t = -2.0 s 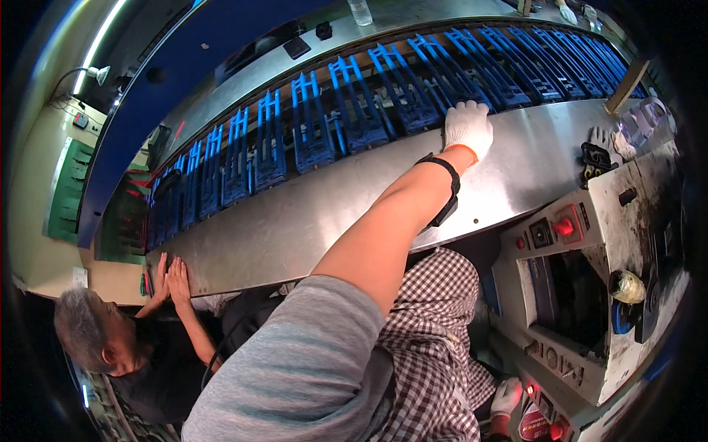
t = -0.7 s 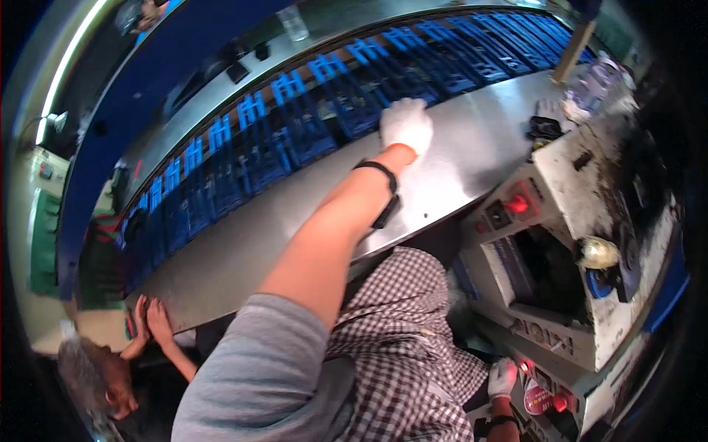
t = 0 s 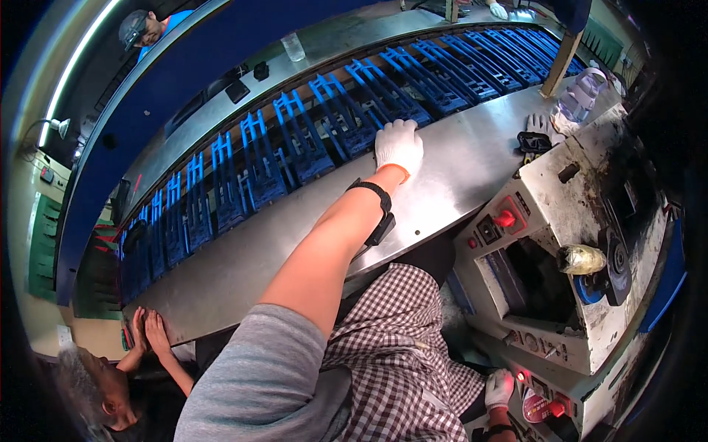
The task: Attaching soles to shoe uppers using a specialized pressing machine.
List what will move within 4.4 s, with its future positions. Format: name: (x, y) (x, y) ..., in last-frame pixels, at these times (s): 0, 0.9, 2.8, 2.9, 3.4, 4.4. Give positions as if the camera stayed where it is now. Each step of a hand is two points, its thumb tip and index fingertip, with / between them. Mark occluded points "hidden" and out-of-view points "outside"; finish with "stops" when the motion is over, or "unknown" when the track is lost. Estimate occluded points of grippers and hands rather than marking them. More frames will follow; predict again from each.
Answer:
right hand: (491, 377)/(494, 378) (492, 376)/(495, 378) (496, 376)/(499, 372) (496, 375)/(499, 372) (494, 378)/(497, 373) (500, 373)/(506, 368)

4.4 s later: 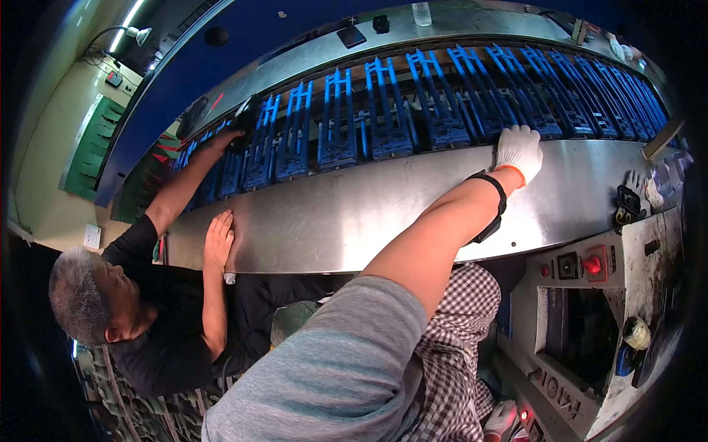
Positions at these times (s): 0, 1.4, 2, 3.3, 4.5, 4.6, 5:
right hand: (503, 403)/(510, 400) (501, 403)/(502, 404) (501, 404)/(506, 402) (502, 405)/(502, 406) (505, 402)/(504, 404) (504, 405)/(502, 407) (494, 403)/(494, 407)

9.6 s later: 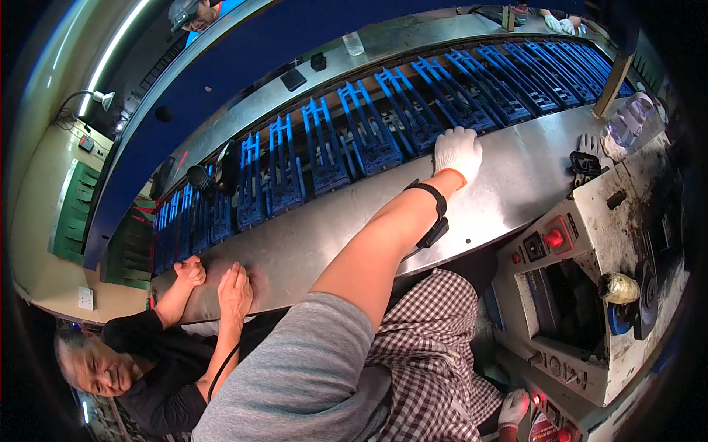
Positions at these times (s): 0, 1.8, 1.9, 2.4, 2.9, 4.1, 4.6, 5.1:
black shoe with sole: (219, 175) (313, 140) (319, 134) (651, 229) hidden hidden hidden hidden
press locking lever with tape-wrapped handle: (628, 290) (628, 290) (628, 290) (628, 290) (628, 290) (601, 274) (629, 336) (630, 304)
left hand: (475, 142)/(470, 141) (318, 134)/(328, 134) (304, 130)/(316, 126) (558, 201)/(590, 177) unknown
right hand: (511, 395)/(513, 395) (507, 389)/(509, 391) (507, 381)/(508, 382) (586, 299)/(653, 248) unknown

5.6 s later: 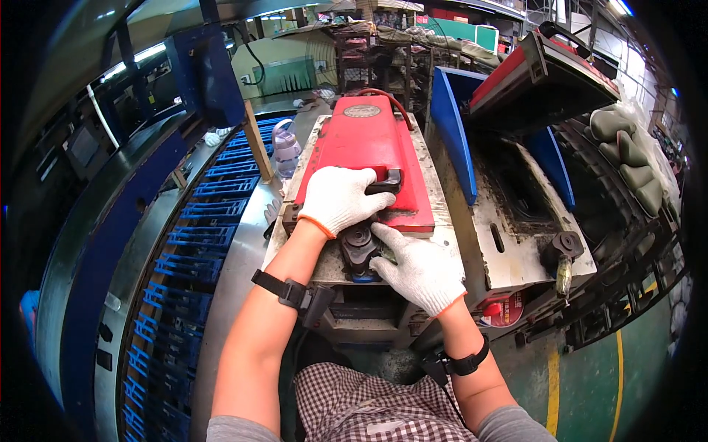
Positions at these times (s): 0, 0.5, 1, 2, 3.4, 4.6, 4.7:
red hinged press lid with black underside: (365, 155) (375, 151) (370, 134) (371, 153) (374, 132) stops
press locking lever with tape-wrapped handle: (373, 245) (375, 242) (384, 217) (373, 238) (387, 218) stops
left hand: (390, 200)/(366, 191) (394, 198)/(371, 188) (399, 198)/(379, 183) (398, 200)/(371, 184) (402, 199)/(378, 183) stops
right hand: (376, 261)/(380, 225) (383, 258)/(383, 226) (400, 240)/(394, 213) (383, 258)/(384, 224) (401, 238)/(395, 213) (409, 237)/(398, 224) (414, 233)/(401, 222)

